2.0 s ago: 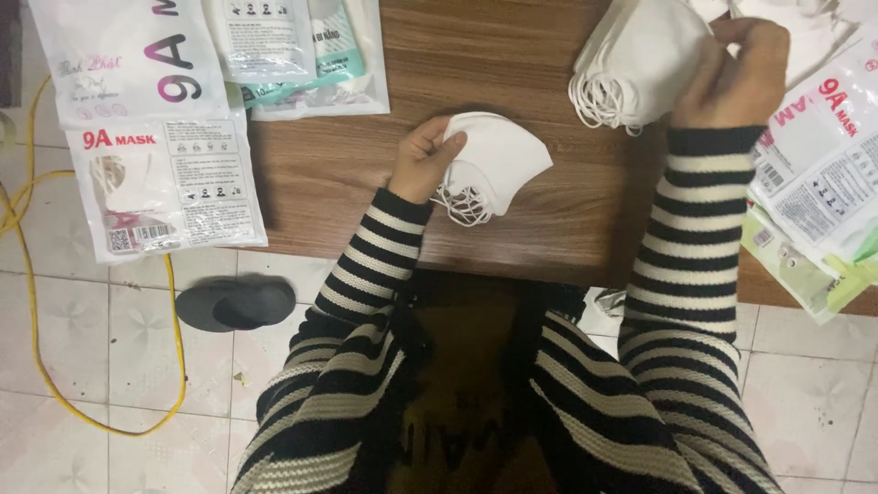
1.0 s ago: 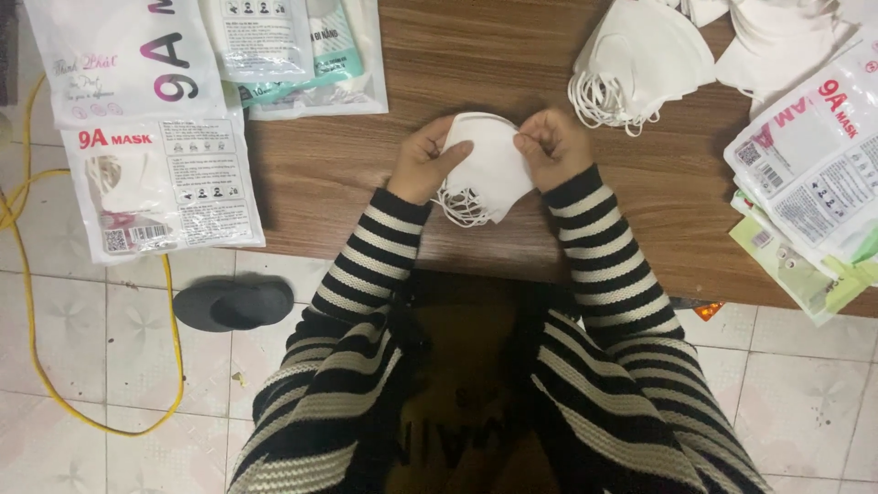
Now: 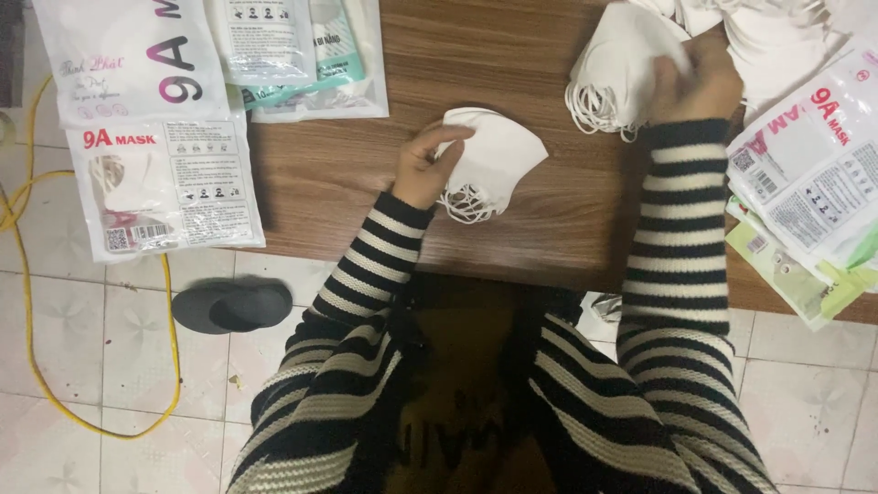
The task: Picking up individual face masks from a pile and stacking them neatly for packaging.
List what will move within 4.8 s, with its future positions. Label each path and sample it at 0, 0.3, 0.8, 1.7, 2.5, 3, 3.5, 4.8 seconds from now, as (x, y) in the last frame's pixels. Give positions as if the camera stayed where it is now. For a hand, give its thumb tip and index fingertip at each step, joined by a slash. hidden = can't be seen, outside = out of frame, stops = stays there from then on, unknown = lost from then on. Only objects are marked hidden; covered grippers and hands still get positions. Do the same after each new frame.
white face mask: (639, 58) (574, 112) (489, 161) hidden hidden hidden hidden hidden
white face mask: hidden hidden hidden (634, 59) (626, 75) (490, 154) (489, 154) hidden
left hand: (462, 142)/(472, 132) (461, 143)/(472, 139) (457, 134)/(465, 131) (462, 138)/(466, 138) (454, 133)/(462, 133) (444, 122)/(463, 128) (456, 131)/(462, 127) (454, 134)/(463, 129)
right hand: (666, 60)/(678, 59) (607, 106)/(626, 96) (509, 150)/(520, 149) (655, 88)/(689, 55) (670, 73)/(693, 72) (517, 135)/(535, 134) (533, 120)/(545, 111) (651, 69)/(666, 65)

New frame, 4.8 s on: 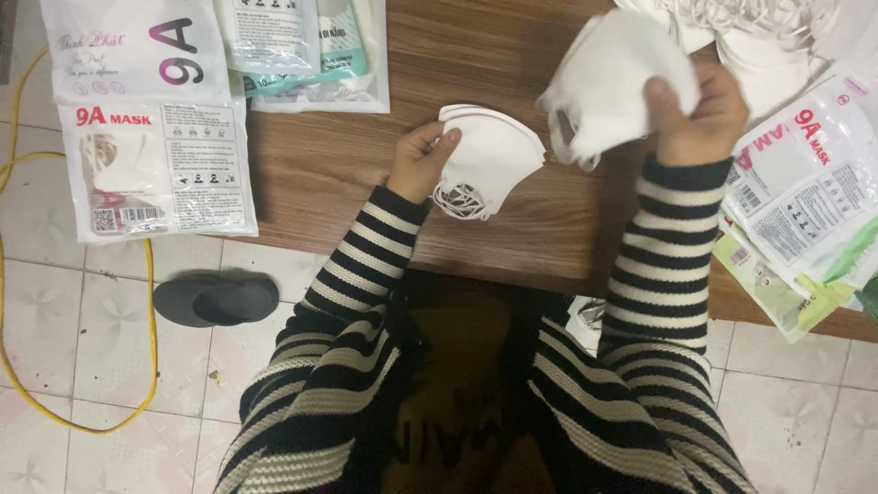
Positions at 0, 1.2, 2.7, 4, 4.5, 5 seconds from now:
white face mask: (620, 85) (489, 154) hidden hidden hidden hidden
right hand: (653, 80)/(667, 76) (521, 133)/(534, 129) (642, 94)/(683, 64) (650, 89)/(645, 88) (644, 87)/(686, 48) (696, 70)/(693, 68)

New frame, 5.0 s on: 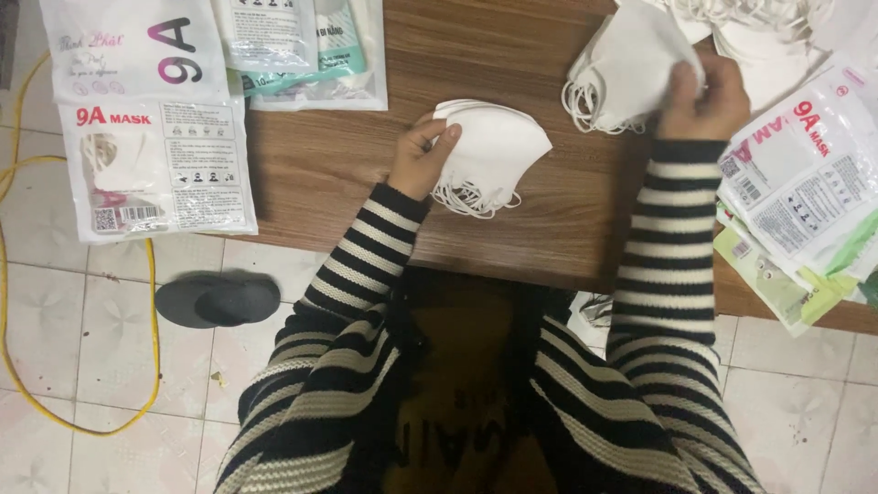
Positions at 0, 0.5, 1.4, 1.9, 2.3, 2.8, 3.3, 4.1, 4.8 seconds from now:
white face mask: (642, 62) (493, 153) hidden hidden hidden hidden hidden hidden hidden
white face mask: hidden hidden (622, 68) (622, 68) (651, 58) (633, 70) (585, 105) (488, 157) hidden
right hand: (688, 63)/(686, 61) (528, 136)/(535, 136) (652, 73)/(659, 61) (633, 84)/(675, 53) (677, 64)/(700, 57) (676, 72)/(674, 68) (620, 100)/(632, 95) (514, 141)/(516, 140) (626, 87)/(666, 58)

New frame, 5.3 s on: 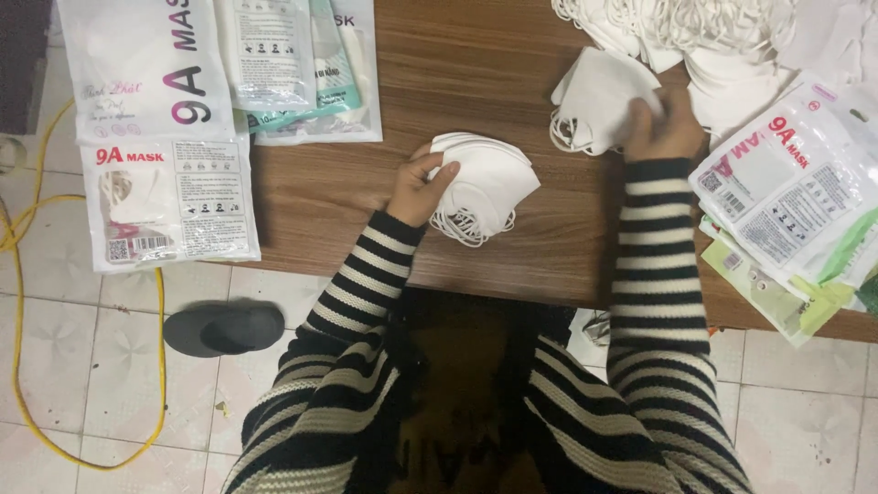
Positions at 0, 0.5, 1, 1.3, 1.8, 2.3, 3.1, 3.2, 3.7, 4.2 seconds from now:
stack of white face masks: (484, 182) (505, 158) (505, 155) (505, 155) (494, 164) (548, 134) (584, 107) stops
small stack of white face masks: (612, 96) (587, 160) (480, 215) (450, 228) (416, 221) (418, 218) (477, 167) (479, 163) (469, 167) (463, 172)
white face mask: hidden hidden hidden hidden hidden hidden hidden (622, 90) (479, 160) (465, 170)
left hand: (457, 164)/(463, 163) (491, 138)/(497, 129) (444, 190)/(457, 174) (413, 211)/(417, 193) (374, 219)/(378, 202) (376, 217)/(378, 202) (442, 144)/(441, 130) (444, 139)/(448, 128) (433, 138)/(450, 133) (443, 153)/(441, 137)
right hand: (644, 100)/(651, 106) (620, 163)/(628, 155) (506, 205)/(515, 202) (494, 203)/(498, 201) (504, 167)/(537, 125) (568, 133)/(601, 103) (629, 92)/(642, 85) (660, 70)/(668, 72) (512, 137)/(520, 132) (498, 146)/(505, 140)

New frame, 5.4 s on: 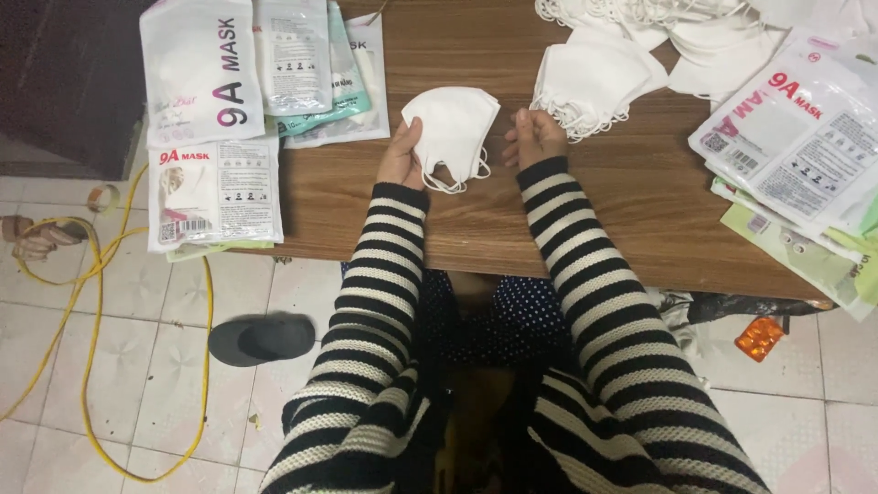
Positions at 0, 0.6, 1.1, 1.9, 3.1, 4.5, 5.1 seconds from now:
white face mask: hidden hidden hidden (580, 72) (504, 111) hidden hidden
left hand: (423, 114)/(423, 100) (421, 117)/(423, 103) (421, 117)/(430, 105) (426, 116)/(433, 104) (429, 106)/(438, 95) stops
right hand: (522, 111)/(511, 119) (520, 113)/(512, 119) (506, 121)/(504, 120) (586, 77)/(624, 41) (512, 90)/(530, 81) (584, 66)/(625, 31) (590, 69)/(617, 46)

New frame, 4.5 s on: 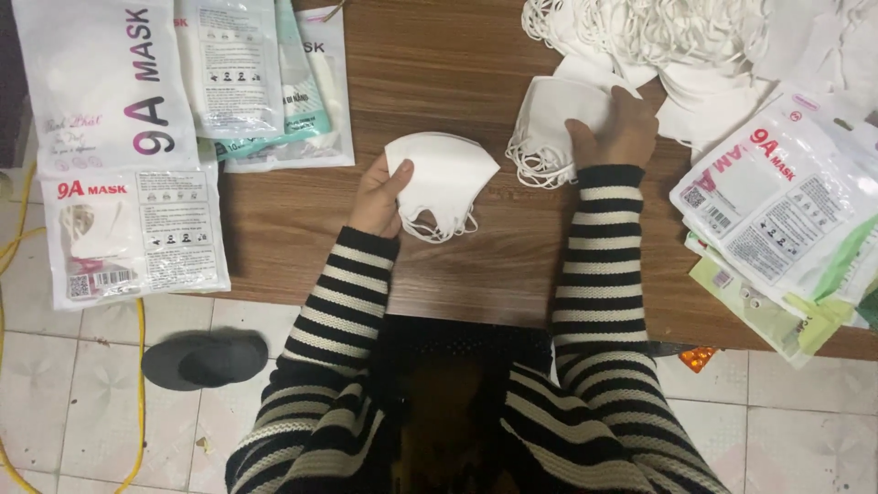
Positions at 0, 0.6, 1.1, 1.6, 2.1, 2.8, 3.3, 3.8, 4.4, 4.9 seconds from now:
white face mask: hidden hidden (555, 118) (569, 107) (442, 177) (437, 179) hidden hidden hidden hidden
white face mask: hidden hidden hidden hidden hidden hidden (565, 117) (559, 117) (451, 180) (447, 179)
right hand: (569, 121)/(615, 91) (575, 122)/(605, 102) (584, 109)/(597, 93) (606, 102)/(612, 96) (467, 155)/(473, 150) (460, 154)/(470, 143) (572, 128)/(613, 97) (590, 109)/(601, 109) (470, 154)/(484, 152) (458, 158)/(478, 150)

